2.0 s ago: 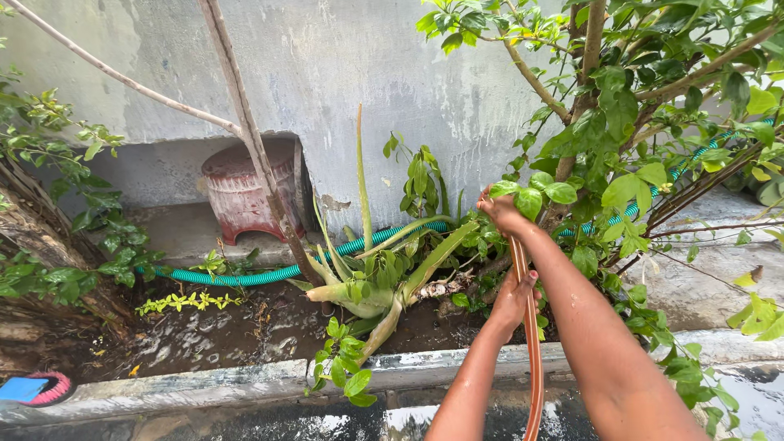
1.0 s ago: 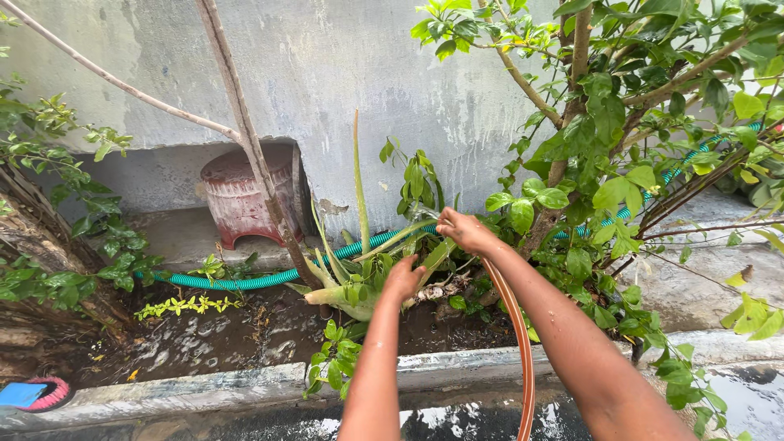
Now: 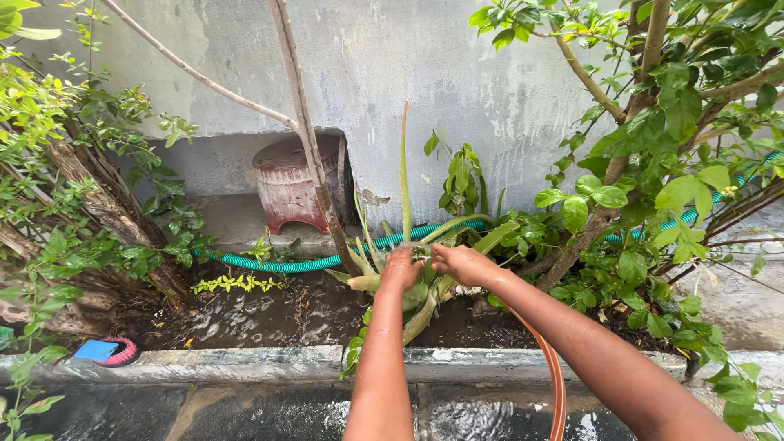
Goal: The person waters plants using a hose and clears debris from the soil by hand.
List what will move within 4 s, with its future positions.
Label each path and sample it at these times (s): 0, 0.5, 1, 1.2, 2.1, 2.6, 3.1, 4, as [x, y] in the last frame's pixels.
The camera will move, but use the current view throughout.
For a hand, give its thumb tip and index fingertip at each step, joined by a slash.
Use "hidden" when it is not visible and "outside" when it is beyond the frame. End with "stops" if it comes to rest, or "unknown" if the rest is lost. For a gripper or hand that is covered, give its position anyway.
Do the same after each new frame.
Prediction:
orange garden hose: [551, 358] [549, 359] [558, 362] [559, 356] [551, 375] [565, 372] [561, 375] [575, 379]
left hand: [423, 263]/[410, 244] [426, 273]/[418, 254] [418, 263]/[412, 250] [416, 253]/[411, 244] [399, 238]/[397, 233] [400, 278]/[403, 263] [406, 275]/[407, 270] [389, 276]/[395, 273]
right hand: [432, 267]/[435, 257] [428, 277]/[432, 268] [440, 274]/[444, 265] [444, 267]/[448, 258] [431, 277]/[434, 269] [457, 268]/[458, 257] [451, 276]/[454, 268] [472, 270]/[472, 259]

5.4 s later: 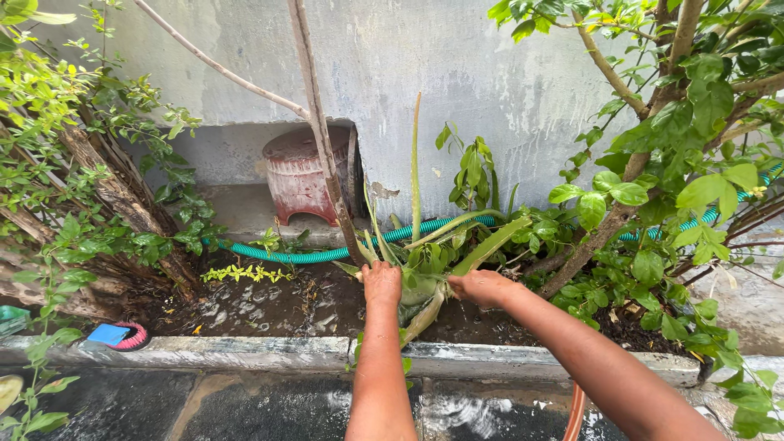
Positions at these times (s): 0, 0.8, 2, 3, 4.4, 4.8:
orange garden hose: [577, 408] [572, 394] [583, 390] [587, 401] [614, 350] [597, 359]
aloe vera plant: [416, 277] [416, 277] [416, 277] [422, 269] [433, 226] [436, 218]
left hand: [391, 277]/[394, 274] [393, 277]/[394, 275] [436, 302]/[413, 295] [426, 303]/[428, 301] [464, 233]/[464, 228] [459, 228]/[461, 226]
right hand: [454, 293]/[455, 286] [456, 285]/[456, 277] [479, 285]/[478, 275] [511, 275]/[513, 266] [540, 290]/[534, 278] [518, 306]/[512, 297]

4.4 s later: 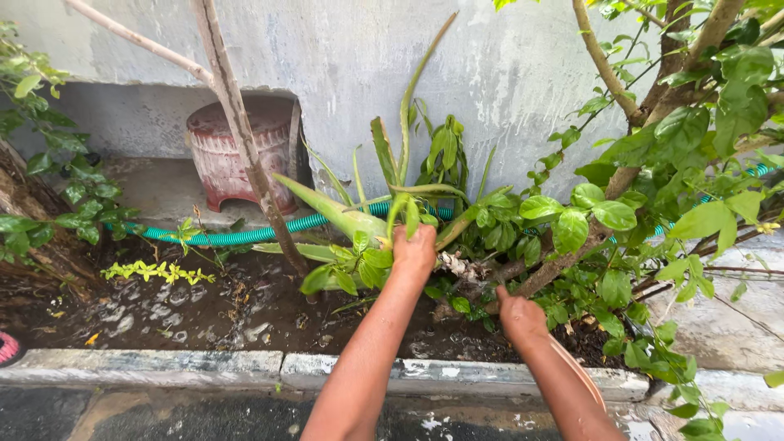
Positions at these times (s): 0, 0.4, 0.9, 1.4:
orange garden hose: [581, 375] [561, 383] [522, 365] [501, 354]
right hand: [506, 304]/[500, 290] [481, 321]/[475, 309] [454, 286]/[468, 273] [440, 279]/[473, 255]

